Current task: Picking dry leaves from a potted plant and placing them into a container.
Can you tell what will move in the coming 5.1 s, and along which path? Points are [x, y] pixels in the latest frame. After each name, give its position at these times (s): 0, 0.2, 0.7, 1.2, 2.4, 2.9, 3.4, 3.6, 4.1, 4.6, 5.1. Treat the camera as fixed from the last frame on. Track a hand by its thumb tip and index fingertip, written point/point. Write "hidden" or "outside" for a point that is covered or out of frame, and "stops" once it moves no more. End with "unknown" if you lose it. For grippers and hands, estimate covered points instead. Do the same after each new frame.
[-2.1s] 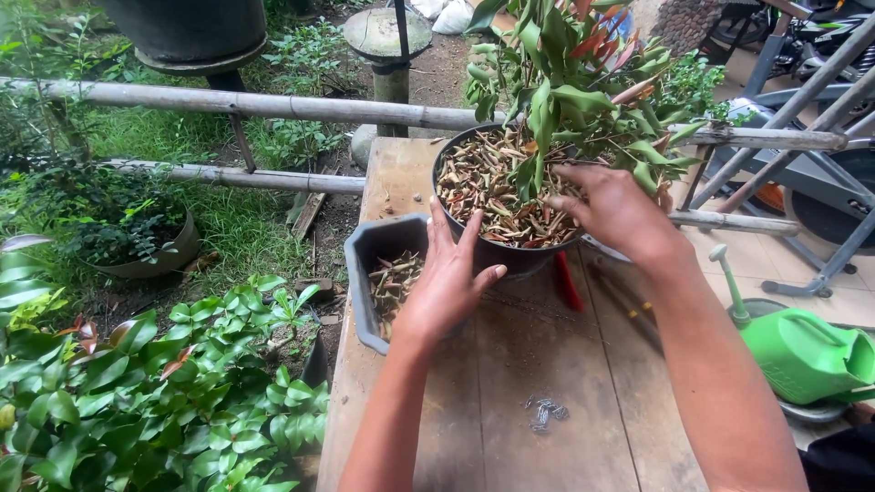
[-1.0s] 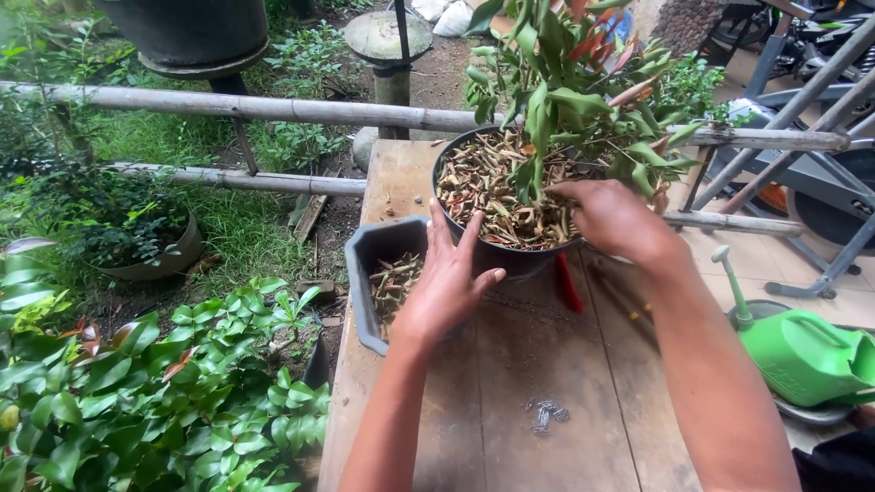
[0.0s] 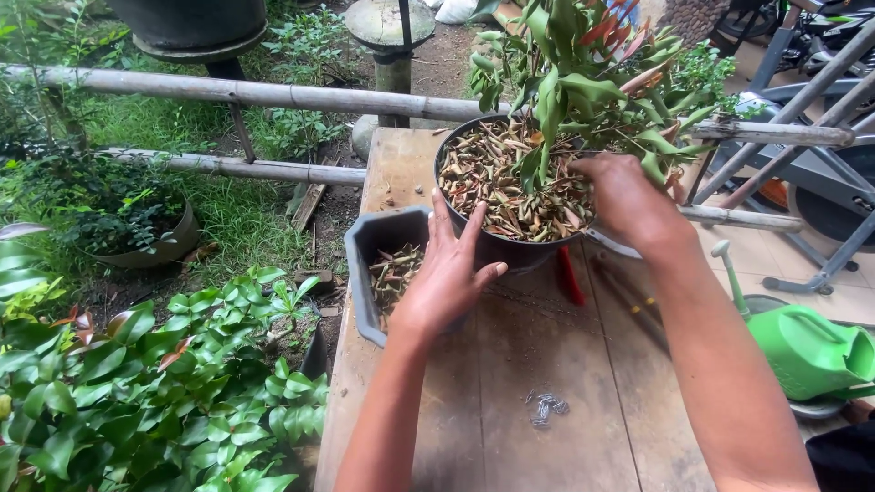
small curled greenish dry leaf: hidden hidden hidden hidden [524, 214] [459, 249] hidden hidden hidden hidden hidden
left hand: [506, 272]/[482, 207] [506, 273]/[481, 209] [504, 274]/[481, 208] [503, 275]/[483, 208] [518, 230]/[524, 192] [398, 236]/[404, 226] [390, 236]/[405, 215] [410, 232]/[419, 212] [505, 266]/[510, 235] [539, 293]/[548, 236] [459, 251]/[459, 209]
right hand: [600, 190]/[572, 175] [589, 203]/[569, 184] [586, 200]/[572, 173] [584, 201]/[572, 180] [522, 218]/[522, 210] [458, 249]/[449, 234] [405, 260]/[409, 258] [427, 257]/[415, 248] [587, 207]/[576, 189] [574, 192]/[573, 186] [550, 214]/[551, 210]

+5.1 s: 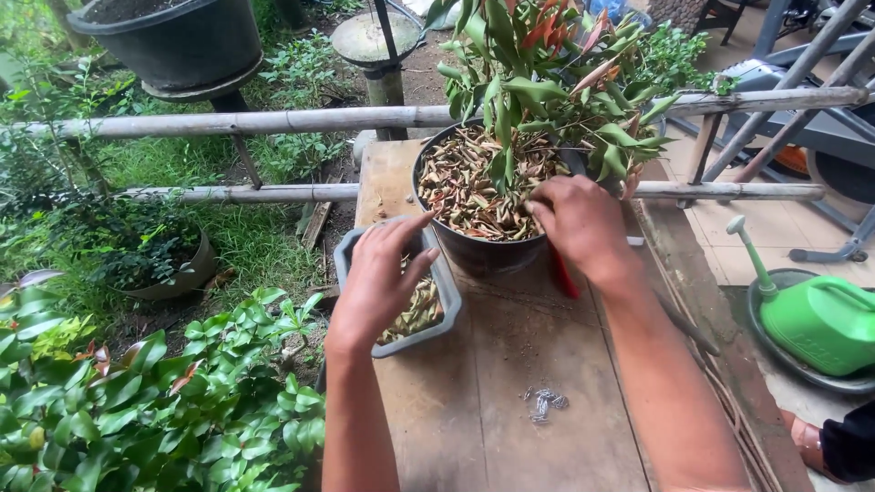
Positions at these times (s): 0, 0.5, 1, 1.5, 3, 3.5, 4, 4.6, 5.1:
small curled dry leaf: hidden [537, 192] [427, 283] hidden hidden hidden hidden hidden hidden
small curled dry leaf: hidden hidden hidden hidden hidden hidden [526, 182] [511, 206] [509, 202]
left hand: [436, 253]/[433, 213] [422, 257]/[417, 218] [393, 243]/[391, 209] [448, 254]/[443, 214] [474, 275]/[472, 232] [474, 275]/[470, 232] [468, 257]/[465, 221] [474, 251]/[472, 225] [474, 248]/[473, 225]
right hand: [531, 209]/[531, 204] [539, 197]/[538, 193] [428, 290]/[427, 287] [529, 215]/[528, 200] [545, 201]/[529, 185] [536, 199]/[539, 192] [523, 188]/[529, 178] [503, 206]/[517, 197] [503, 206]/[513, 199]

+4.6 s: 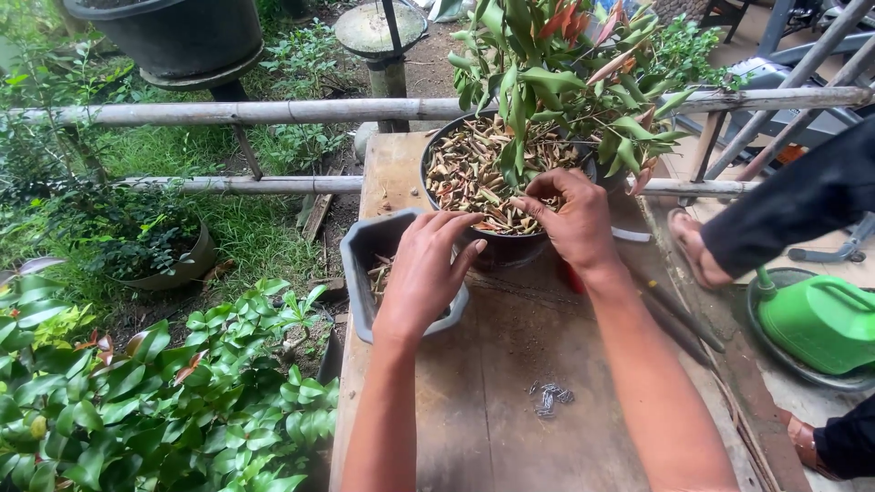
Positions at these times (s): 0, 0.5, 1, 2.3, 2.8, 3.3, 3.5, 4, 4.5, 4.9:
small curled dry leaf: [520, 200] [518, 196] [473, 227] hidden hidden hidden hidden hidden hidden hidden
left hand: [483, 245]/[481, 219] [483, 242]/[483, 219] [471, 224]/[471, 223] [458, 246]/[442, 204] [467, 251]/[446, 204] [470, 256]/[448, 204] [469, 256]/[448, 203] [457, 244]/[442, 198] [429, 236]/[414, 197] [419, 233]/[404, 194]
right hand: [512, 200]/[526, 191] [512, 199]/[522, 193] [473, 233]/[475, 227] [496, 206]/[493, 211] [457, 182]/[448, 194] [438, 152]/[444, 148] [450, 149]/[445, 156] [446, 138]/[444, 145] [439, 171]/[437, 171] [441, 140]/[436, 141]

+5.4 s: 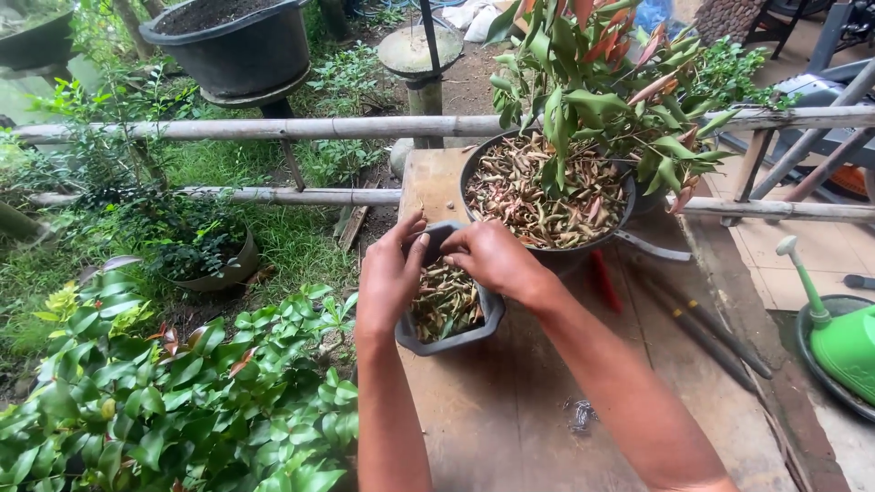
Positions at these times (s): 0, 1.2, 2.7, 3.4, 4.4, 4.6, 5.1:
left hand: [425, 239]/[424, 211] [522, 270]/[515, 216] [540, 277]/[534, 236] [537, 270]/[534, 232] [442, 287]/[443, 260] [468, 278]/[462, 248] [441, 247]/[408, 225]
right hand: [448, 258]/[442, 255] [584, 231]/[562, 221] [586, 228]/[573, 220] [593, 222]/[570, 205] [609, 222]/[587, 208] [594, 215]/[573, 199] [587, 211]/[576, 205]

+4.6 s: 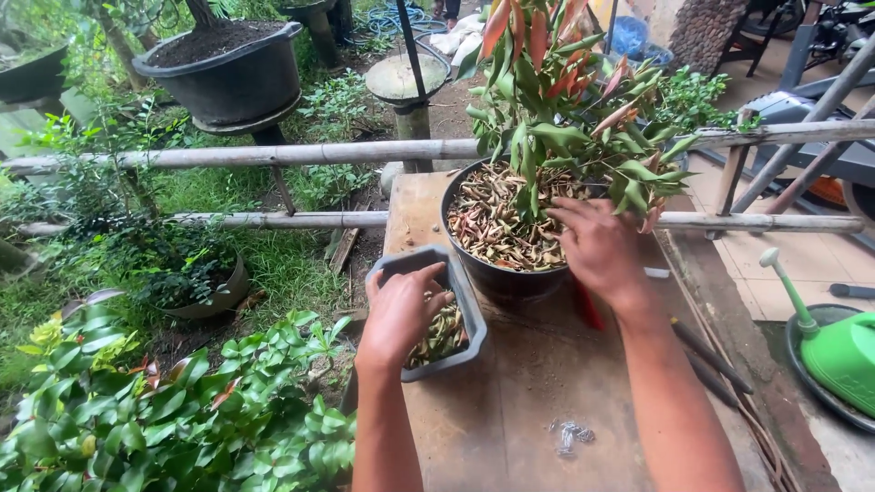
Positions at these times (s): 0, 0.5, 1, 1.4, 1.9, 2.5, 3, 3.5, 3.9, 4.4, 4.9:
left hand: [447, 297]/[441, 268] [419, 267]/[387, 246] [460, 284]/[449, 256] [478, 288]/[463, 254] [446, 264]/[410, 235] [387, 238]/[385, 211] [512, 291]/[503, 249] [512, 297]/[497, 246] [513, 301]/[499, 248] [519, 302]/[518, 252] [517, 306]/[512, 251]
right hand: [569, 232]/[549, 217] [562, 228]/[552, 223] [582, 225]/[560, 202] [585, 217]/[564, 200] [556, 216]/[550, 205] [559, 218]/[551, 207] [580, 223]/[563, 200] [597, 237]/[580, 225] [571, 238]/[555, 222] [587, 235]/[572, 225] [575, 220]/[558, 209]

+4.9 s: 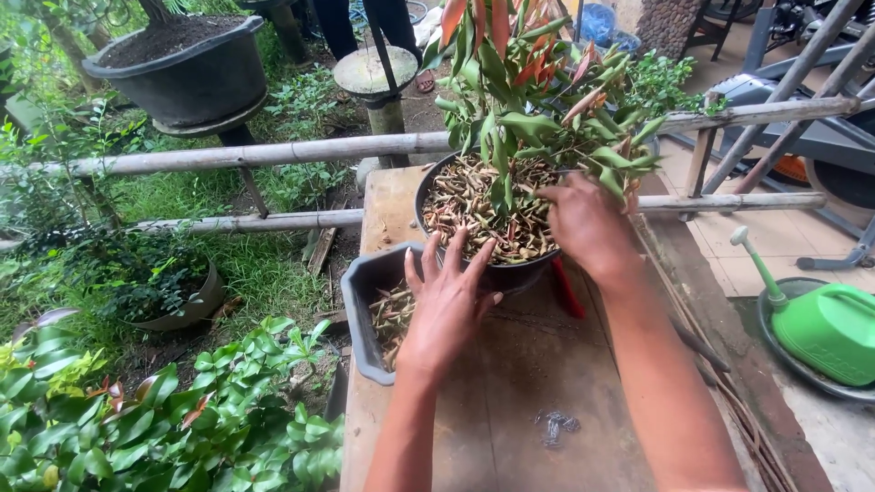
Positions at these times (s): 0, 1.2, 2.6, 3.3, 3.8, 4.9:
left hand: [499, 301]/[492, 245] [493, 295]/[474, 240] [503, 293]/[503, 252] [503, 294]/[501, 254] [504, 295]/[502, 255] [490, 288]/[491, 252]
right hand: [553, 211]/[535, 200] [510, 249]/[496, 242] [566, 220]/[549, 200] [553, 225]/[542, 208] [539, 219]/[538, 214] [534, 204]/[540, 203]

